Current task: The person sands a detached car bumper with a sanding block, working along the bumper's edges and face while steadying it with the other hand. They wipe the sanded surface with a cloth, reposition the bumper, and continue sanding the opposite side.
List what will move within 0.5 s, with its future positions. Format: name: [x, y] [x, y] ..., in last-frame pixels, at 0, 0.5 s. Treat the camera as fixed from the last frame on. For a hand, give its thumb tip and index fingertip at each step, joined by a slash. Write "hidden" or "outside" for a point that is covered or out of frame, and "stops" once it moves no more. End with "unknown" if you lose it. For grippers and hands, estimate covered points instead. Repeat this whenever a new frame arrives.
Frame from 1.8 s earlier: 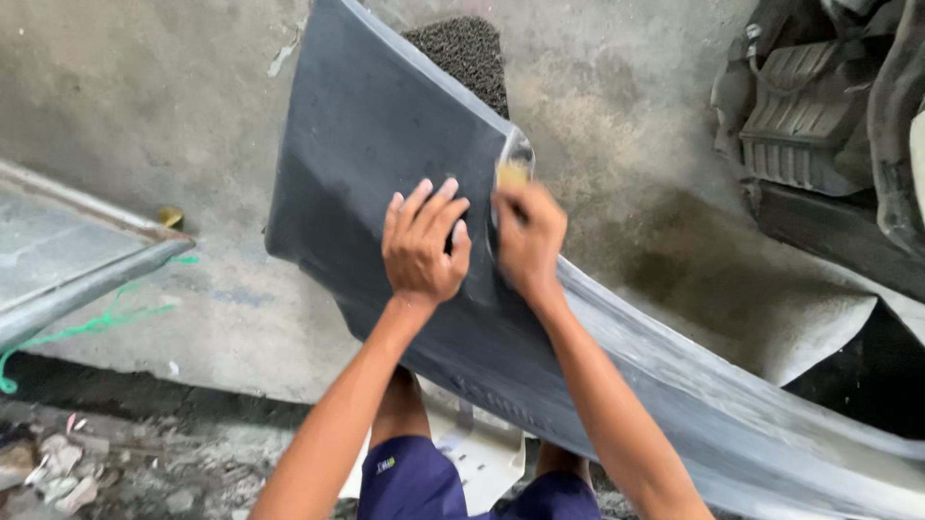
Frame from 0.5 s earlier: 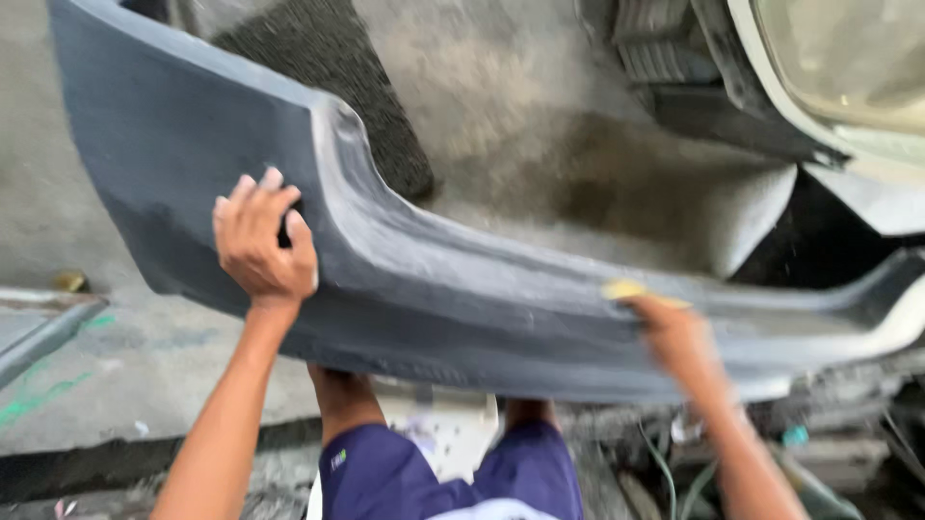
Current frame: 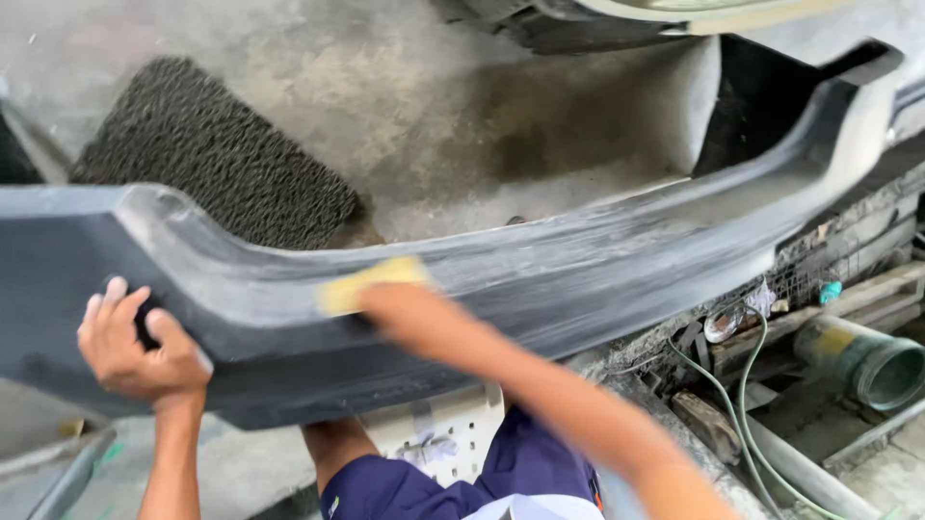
gray car bumper: [506, 289] [532, 277]
yellow and gray sandpaper: [369, 285] [453, 275]
left hand: [149, 319]/[145, 301] [133, 320]/[127, 304]
right hand: [397, 321]/[381, 307] [456, 304]/[446, 290]

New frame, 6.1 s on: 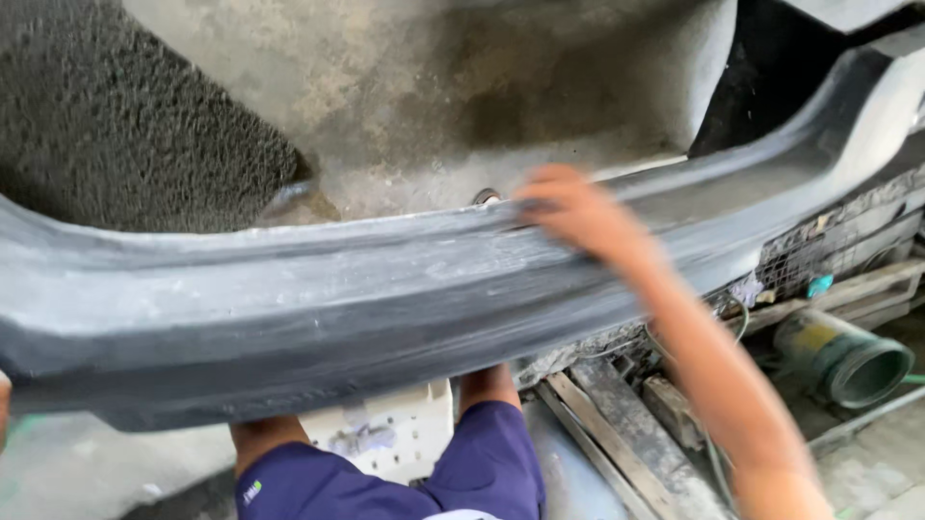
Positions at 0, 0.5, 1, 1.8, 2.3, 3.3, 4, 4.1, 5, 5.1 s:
gray car bumper: hidden hidden [441, 288] [399, 294] [364, 290] [384, 276] [459, 283] [450, 286] [429, 283] [416, 284]
yellow and gray sandpaper: [523, 207] [689, 167] [528, 219] [135, 241] [125, 241] [179, 261] [233, 277] [209, 291] [275, 302] [285, 297]
right hand: [533, 215]/[523, 195] [653, 177]/[660, 165] [528, 223]/[524, 212] [160, 244]/[168, 231] [155, 241]/[154, 234] [219, 276]/[217, 269] [251, 287]/[246, 282] [231, 288]/[220, 280] [311, 308]/[262, 293] [317, 297]/[270, 289]

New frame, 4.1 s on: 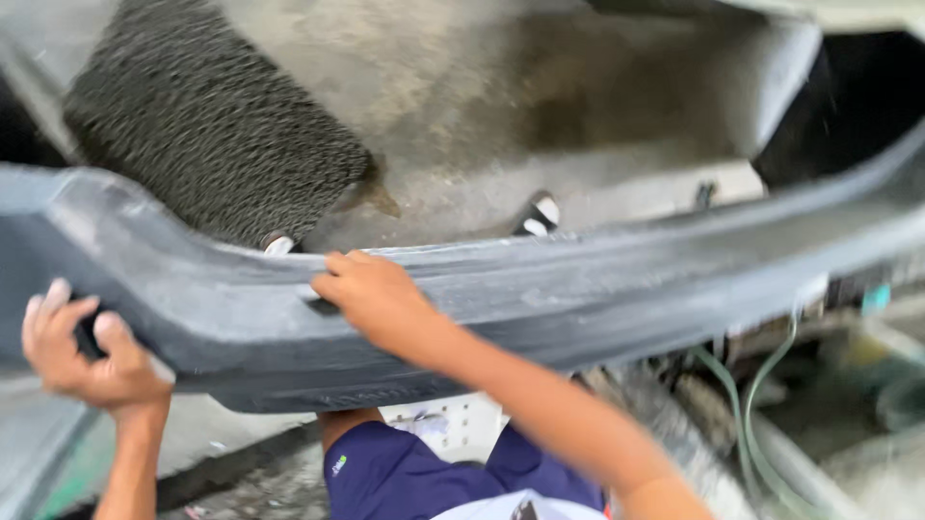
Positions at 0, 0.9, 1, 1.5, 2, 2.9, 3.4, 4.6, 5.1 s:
gray car bumper: [520, 299] [519, 308] [513, 312] [425, 325] [546, 289] [553, 289] [575, 275] [544, 283] [551, 284]
yellow and gray sandpaper: [318, 299] [377, 314] [383, 308] [565, 303] [433, 316] [694, 250] [691, 245] hidden [662, 236]
white cloth rag: [425, 428] [425, 428] [425, 428] [425, 428] [425, 428] [411, 422] [417, 408] [230, 399] [40, 239]
left hand: [107, 315]/[96, 308] [146, 292]/[139, 279] [148, 290]/[141, 276] [153, 289]/[148, 272] [118, 302]/[117, 291] [432, 392]/[439, 392] [414, 380]/[421, 374] [235, 406]/[193, 371] [260, 259]/[260, 256]
right hand: [337, 298]/[327, 289] [407, 320]/[367, 306] [410, 310]/[371, 301] [583, 312]/[545, 304] [459, 332]/[435, 316] [695, 256]/[696, 256] [689, 253]/[684, 248] [667, 245]/[662, 237] [666, 248]/[662, 241]

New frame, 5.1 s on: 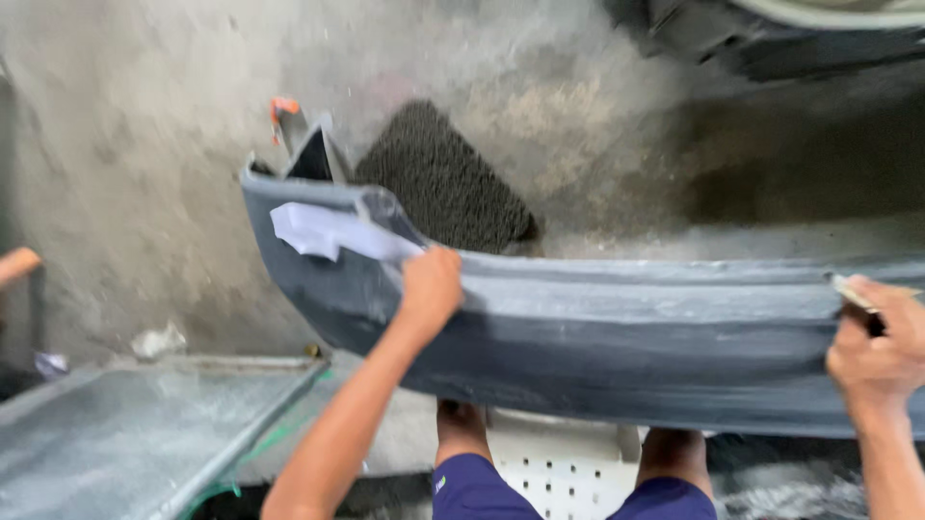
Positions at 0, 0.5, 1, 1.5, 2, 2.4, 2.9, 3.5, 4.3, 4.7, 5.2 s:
gray car bumper: [708, 339] [716, 345] [711, 342] [767, 341] [793, 358] [865, 333] outside outside outside outside outside
yellow and gray sandpaper: [856, 296] [849, 301] [857, 306] outside outside [890, 377] [873, 364] [859, 361] [849, 353] [873, 359] [869, 357]
white cloth rag: [340, 234] [404, 245] [495, 255] [879, 252] [695, 282] [806, 264] outside outside outside outside outside
left hand: [447, 274]/[447, 272] [427, 269]/[414, 264] [488, 282]/[471, 276] [823, 288]/[813, 267] [670, 319]/[686, 289] [752, 286]/[796, 273] outside outside outside outside outside
right hand: [863, 311]/[856, 302] [850, 309]/[851, 300] [855, 307]/[856, 303] outside outside outside [903, 364]/[890, 344] [885, 360]/[864, 343] [875, 349]/[860, 332] [905, 358]/[889, 339] [903, 357]/[893, 337]

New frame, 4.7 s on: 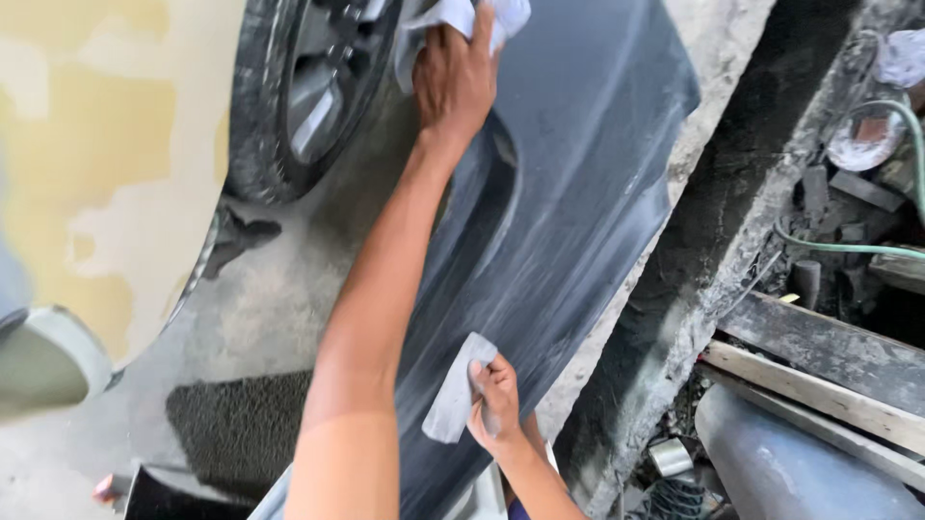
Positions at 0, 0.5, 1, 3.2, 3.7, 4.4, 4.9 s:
gray car bumper: [499, 274] [477, 278] [468, 293] hidden hidden [365, 463] outside
yellow and gray sandpaper: [458, 387] [460, 382] [464, 384] hidden hidden [439, 308] [214, 438]
white cloth rag: [477, 17] [447, 165] [437, 172] outside outside outside outside
left hand: [511, 24]/outside [487, 195]/[474, 148] [498, 193]/[482, 177] outside outside outside outside

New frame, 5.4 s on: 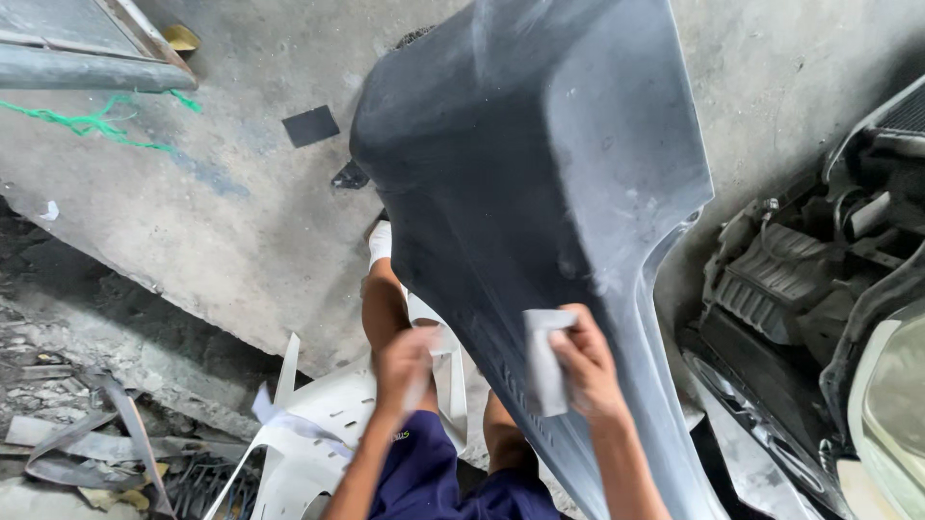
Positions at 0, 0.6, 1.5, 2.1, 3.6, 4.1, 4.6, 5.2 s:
gray car bumper: [607, 347] [607, 347] [588, 355] [563, 340] [567, 326] [555, 312] [544, 299] [540, 249]
yellow and gray sandpaper: [546, 358] [523, 114] [538, 221] [465, 80] [505, 100] [586, 2] [551, 147] outside
left hand: [430, 347]/[437, 334] [523, 151]/[516, 123] [513, 225]/[528, 203] [493, 109]/[499, 103] [502, 103]/[492, 114] outside [539, 128]/[545, 131] outside/[498, 26]
right hand: [555, 333]/[556, 317] [642, 310]/[676, 292] [646, 327]/[671, 317] [654, 323]/[679, 313] [623, 317]/[618, 323] unknown

